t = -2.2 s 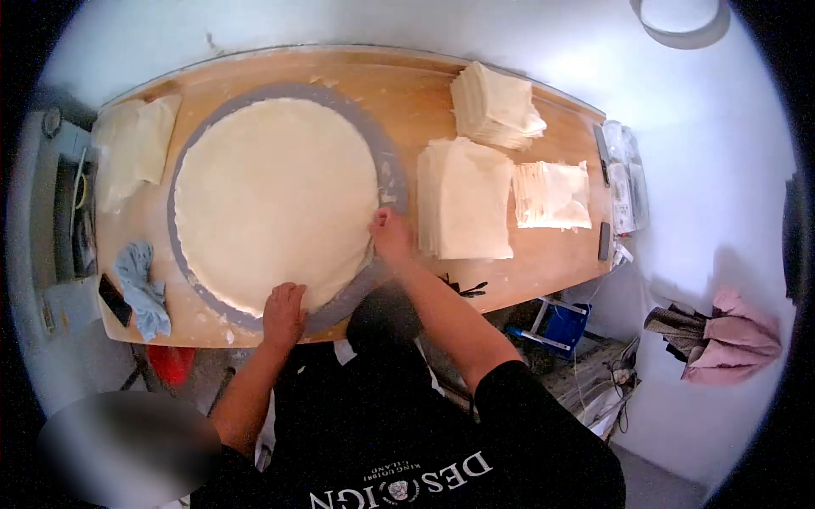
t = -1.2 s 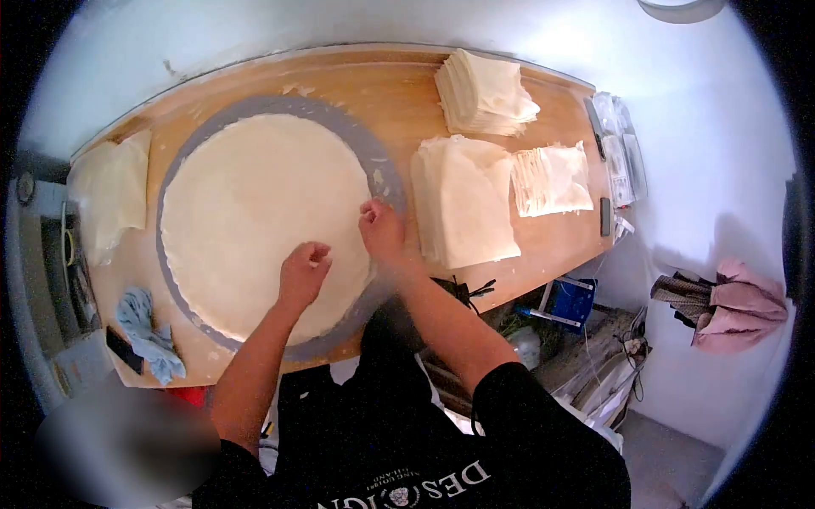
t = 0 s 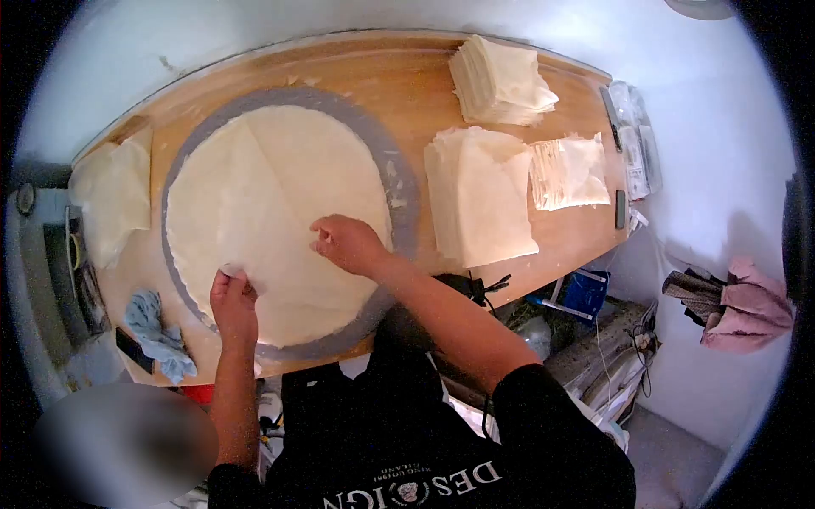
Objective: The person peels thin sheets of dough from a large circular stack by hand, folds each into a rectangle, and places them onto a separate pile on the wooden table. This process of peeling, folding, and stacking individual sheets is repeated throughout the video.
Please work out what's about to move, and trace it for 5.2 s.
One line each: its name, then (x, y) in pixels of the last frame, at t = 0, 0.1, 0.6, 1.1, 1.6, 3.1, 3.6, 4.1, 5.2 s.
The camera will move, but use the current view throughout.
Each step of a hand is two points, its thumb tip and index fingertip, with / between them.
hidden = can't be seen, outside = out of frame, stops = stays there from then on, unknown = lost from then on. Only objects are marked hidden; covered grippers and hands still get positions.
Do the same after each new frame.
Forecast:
thin dough sheet: (255, 223) (247, 231) (217, 283) (210, 343) (208, 407) (254, 268) (249, 260) (253, 213) (247, 216)
left hand: (242, 271)/(242, 264) (230, 284)/(229, 276) (183, 361)/(176, 336) (199, 439)/(187, 415) (203, 493)/(190, 474) (239, 359)/(239, 357) (226, 371)/(225, 361) (197, 273)/(187, 277) (188, 272)/(186, 274)
right hand: (315, 251)/(317, 229) (317, 286)/(316, 253) (320, 326)/(310, 315) (317, 333)/(316, 321) (298, 379)/(294, 370) (362, 263)/(361, 261) (366, 265)/(367, 258) (354, 231)/(367, 209) (387, 216)/(386, 218)

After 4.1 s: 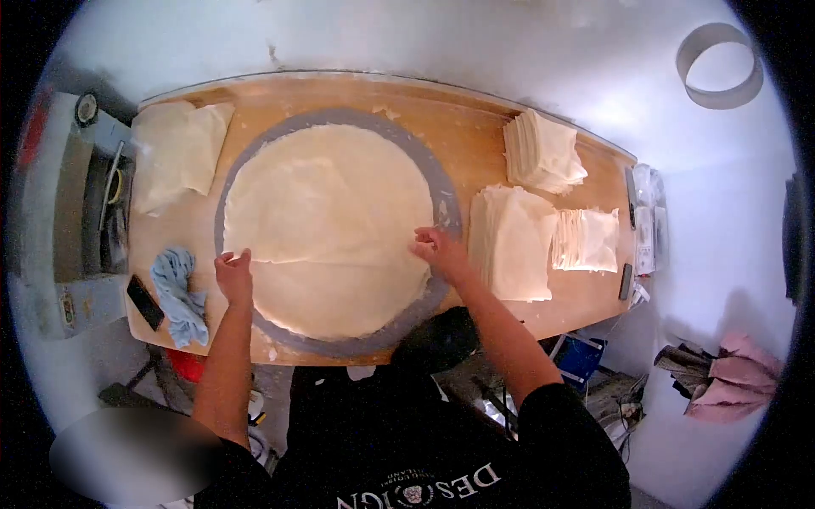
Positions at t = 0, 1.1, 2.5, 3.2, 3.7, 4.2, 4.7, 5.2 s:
thin dough sheet: (329, 210) (327, 210) (328, 234) (306, 240) (296, 242) (299, 241) (327, 240) (343, 235)
left hand: (246, 249)/(233, 250) (237, 246)/(233, 247) (302, 295)/(293, 269) (374, 306)/(375, 285) (339, 309)/(329, 280) (255, 298)/(256, 305) (346, 280)/(345, 269) (315, 227)/(316, 198)
right hand: (409, 248)/(420, 234) (437, 244)/(435, 245) (438, 242)/(441, 243) (320, 275)/(331, 254) (349, 211)/(354, 194) (322, 289)/(312, 264) (333, 333)/(333, 326) (357, 266)/(358, 261)

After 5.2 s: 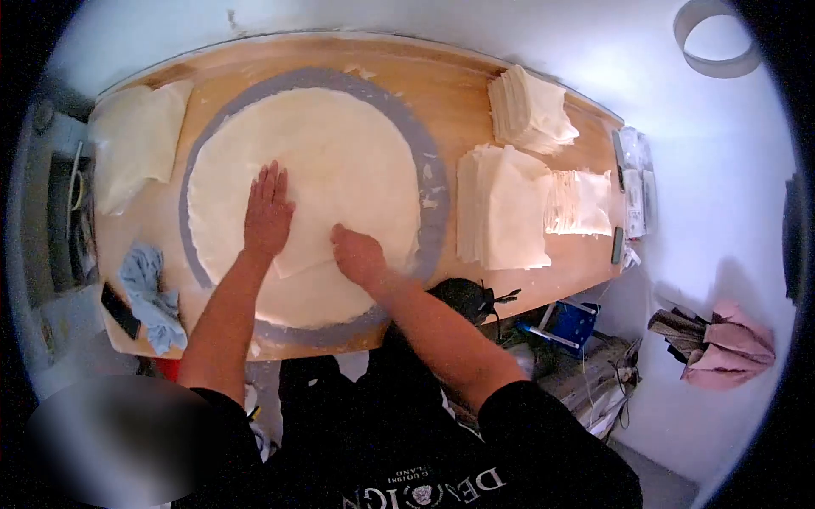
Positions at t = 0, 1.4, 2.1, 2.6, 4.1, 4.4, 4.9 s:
thin dough sheet: (318, 210) (564, 223) (517, 208) stops
thin dough sheet: hidden (397, 235) (397, 235) (325, 225) (323, 214) (326, 207) (318, 198)
left hand: (286, 204)/(284, 171) (542, 241)/(530, 210) (490, 282)/(495, 256) (324, 331)/(317, 315) (382, 261)/(373, 258) (356, 248)/(353, 251) (339, 266)/(336, 263)
right hand: (337, 244)/(337, 237) (598, 248)/(595, 217) (522, 246)/(529, 227) (411, 236)/(412, 232) (392, 251)/(392, 254) (396, 227)/(394, 235) (353, 207)/(356, 193)

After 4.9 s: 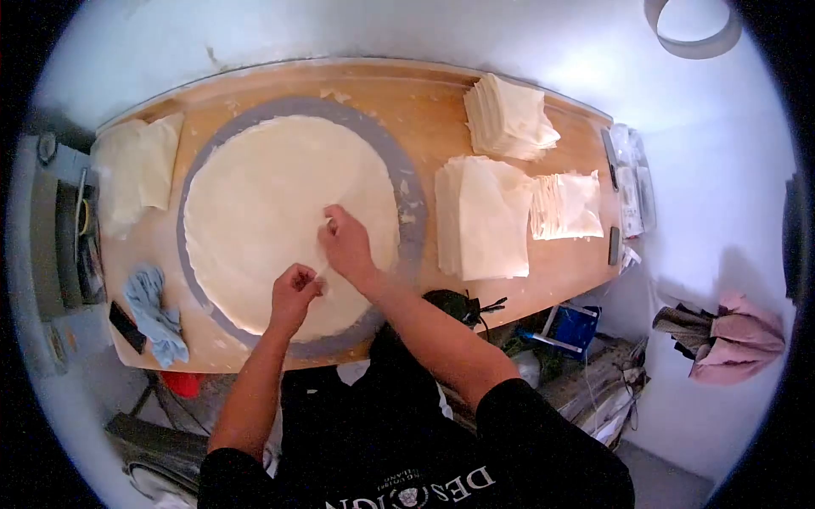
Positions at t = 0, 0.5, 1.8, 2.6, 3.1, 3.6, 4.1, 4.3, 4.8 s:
thin dough sheet: (280, 223) (265, 205) (325, 462) (254, 405) (274, 246) (264, 239) (255, 213) (262, 216) (274, 219)
left hand: (319, 282)/(315, 280) (252, 168)/(284, 152) (277, 508)/(274, 499) (88, 400)/(85, 376) (148, 314)/(154, 287) (208, 347)/(214, 333) (197, 265)/(187, 253) (202, 273)/(192, 258) (203, 286)/(189, 263)
right hand: (327, 227)/(330, 214) (283, 278)/(271, 263) (371, 408)/(359, 404) (406, 254)/(404, 233) (397, 289)/(393, 272) (366, 322)/(355, 313) (350, 224)/(368, 208) (351, 258)/(350, 223) (396, 235)/(403, 239)

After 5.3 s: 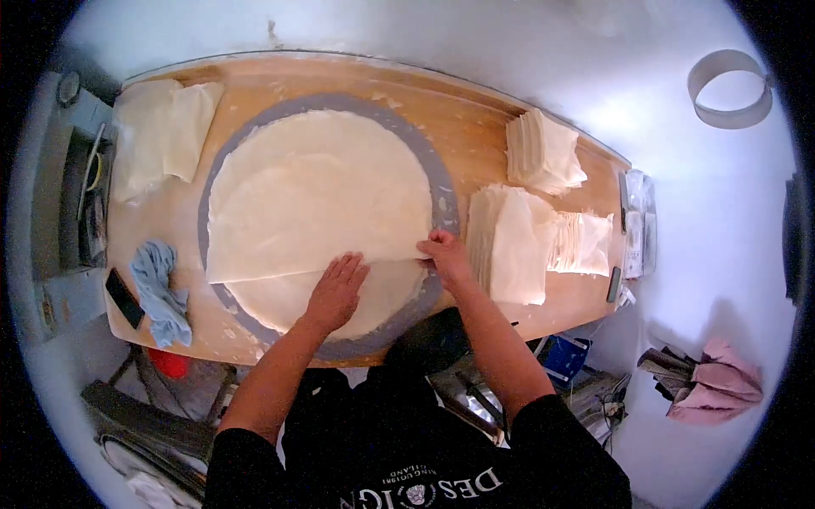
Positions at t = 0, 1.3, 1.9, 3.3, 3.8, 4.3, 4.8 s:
thin dough sheet: (316, 219) (285, 220) (310, 217) (489, 303) (512, 245) (524, 244) (521, 249)
left hand: (355, 296)/(365, 267) (223, 275)/(223, 280) (333, 270)/(333, 259) (482, 319)/(468, 286) (504, 281)/(493, 254) (495, 325)/(514, 295) (343, 353)/(344, 340)
right hand: (417, 243)/(424, 240) (309, 276)/(300, 253) (353, 273)/(350, 265) (543, 316)/(532, 290) (536, 290)/(538, 276) (506, 256)/(517, 228) (428, 250)/(429, 246)

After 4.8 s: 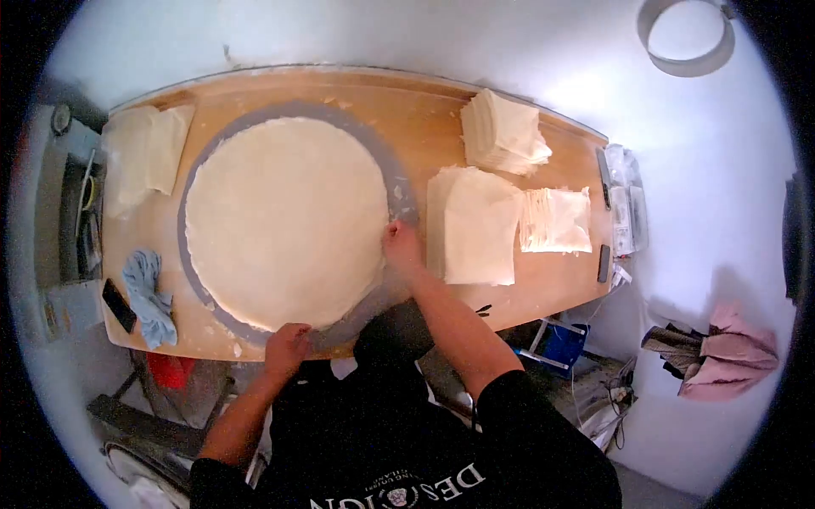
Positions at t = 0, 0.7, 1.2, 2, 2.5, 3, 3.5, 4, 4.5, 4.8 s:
thin dough sheet: (287, 223) (286, 222) (283, 219) (260, 215) (244, 266) (274, 355) (285, 413) (204, 228) (261, 256) (287, 258)
left hand: (308, 341)/(308, 329) (286, 337)/(287, 327) (289, 322)/(291, 312) (263, 176)/(280, 171) (212, 315)/(215, 305) (268, 444)/(267, 435) (222, 507)/(210, 492) (76, 316)/(62, 290) (161, 376)/(155, 365) (259, 378)/(258, 367)
right hand: (386, 237)/(388, 234) (371, 232)/(375, 235) (353, 219)/(362, 218) (288, 260)/(286, 257) (322, 327)/(307, 322) (366, 375)/(339, 375) (397, 408)/(360, 415) (343, 204)/(351, 190) (405, 270)/(395, 262) (387, 311)/(373, 306)

